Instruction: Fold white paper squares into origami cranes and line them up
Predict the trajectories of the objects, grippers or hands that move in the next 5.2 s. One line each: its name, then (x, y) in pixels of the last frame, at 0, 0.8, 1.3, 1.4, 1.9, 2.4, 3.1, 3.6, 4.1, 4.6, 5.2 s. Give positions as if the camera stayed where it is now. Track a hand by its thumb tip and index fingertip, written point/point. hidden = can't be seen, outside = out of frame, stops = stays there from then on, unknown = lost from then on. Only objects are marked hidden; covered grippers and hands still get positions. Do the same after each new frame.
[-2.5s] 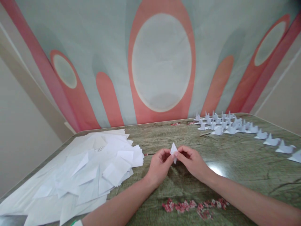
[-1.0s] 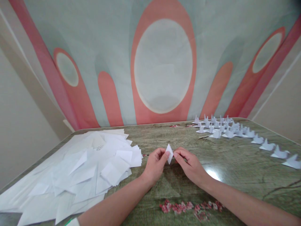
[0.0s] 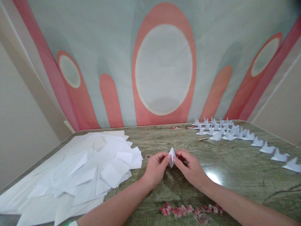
white origami paper crane: (172, 157) (173, 157) (172, 157) (173, 158) (174, 160) (175, 161) (176, 163) (174, 162) (170, 157) stops
left hand: (172, 156)/(174, 160) (172, 155)/(175, 159) (174, 159)/(174, 159) (174, 159)/(175, 160) (173, 159)/(176, 162) (173, 161)/(174, 166) (173, 162)/(175, 166) (175, 162)/(174, 166) (171, 156)/(170, 160) (172, 157)/(171, 160) (170, 154)/(168, 160)
right hand: (175, 159)/(174, 162) (174, 159)/(173, 160) (174, 160)/(172, 161) (175, 160)/(173, 161) (175, 158)/(174, 161) (175, 158)/(175, 162) (176, 155)/(177, 161) (176, 153)/(172, 157) (172, 159)/(173, 166) (172, 162)/(174, 168) (171, 165)/(175, 172)

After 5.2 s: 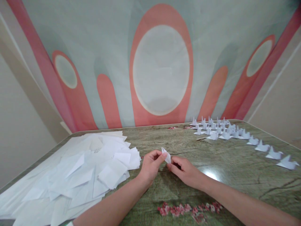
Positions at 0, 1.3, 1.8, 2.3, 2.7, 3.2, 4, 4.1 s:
white origami paper crane: (166, 156) (169, 155) (168, 157) (174, 148) (170, 152) (173, 156) stops
left hand: (167, 154)/(166, 160) (155, 173)/(162, 172) unknown
right hand: (168, 165)/(173, 171) (169, 161)/(172, 169) (170, 162)/(172, 169) (173, 154)/(174, 162) (171, 157)/(174, 165) (177, 149)/(173, 149) (176, 151)/(172, 149) (176, 151)/(172, 149)

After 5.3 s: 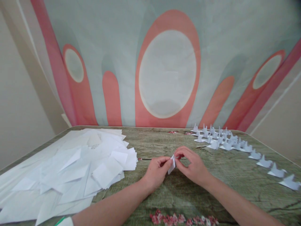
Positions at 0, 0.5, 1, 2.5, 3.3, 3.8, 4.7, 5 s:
left hand: (174, 161)/(176, 166) (173, 160)/(175, 165) (173, 160)/(176, 160) (173, 159)/(175, 157) (174, 159)/(176, 155) (173, 159)/(175, 157) stops

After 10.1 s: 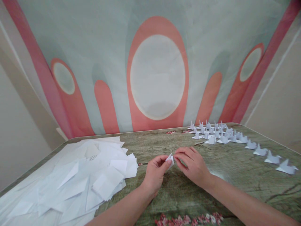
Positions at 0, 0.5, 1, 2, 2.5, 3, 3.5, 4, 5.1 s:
white origami paper crane: (170, 161) (170, 161) (169, 160) (173, 166) stops
left hand: (172, 161)/(173, 160) (172, 161)/(173, 159) (171, 160)/(169, 156) (172, 170)/(174, 170) (171, 175)/(174, 174) (172, 182)/(175, 179) (172, 174)/(173, 173) (175, 174)/(174, 175) (173, 168)/(172, 168)
right hand: (177, 159)/(174, 158) (178, 159)/(174, 158) (172, 162)/(173, 167) (174, 165)/(177, 170) (175, 166)/(179, 167) (178, 171)/(175, 172) (179, 173)/(177, 174) (179, 171)/(176, 172) (177, 165)/(177, 168)

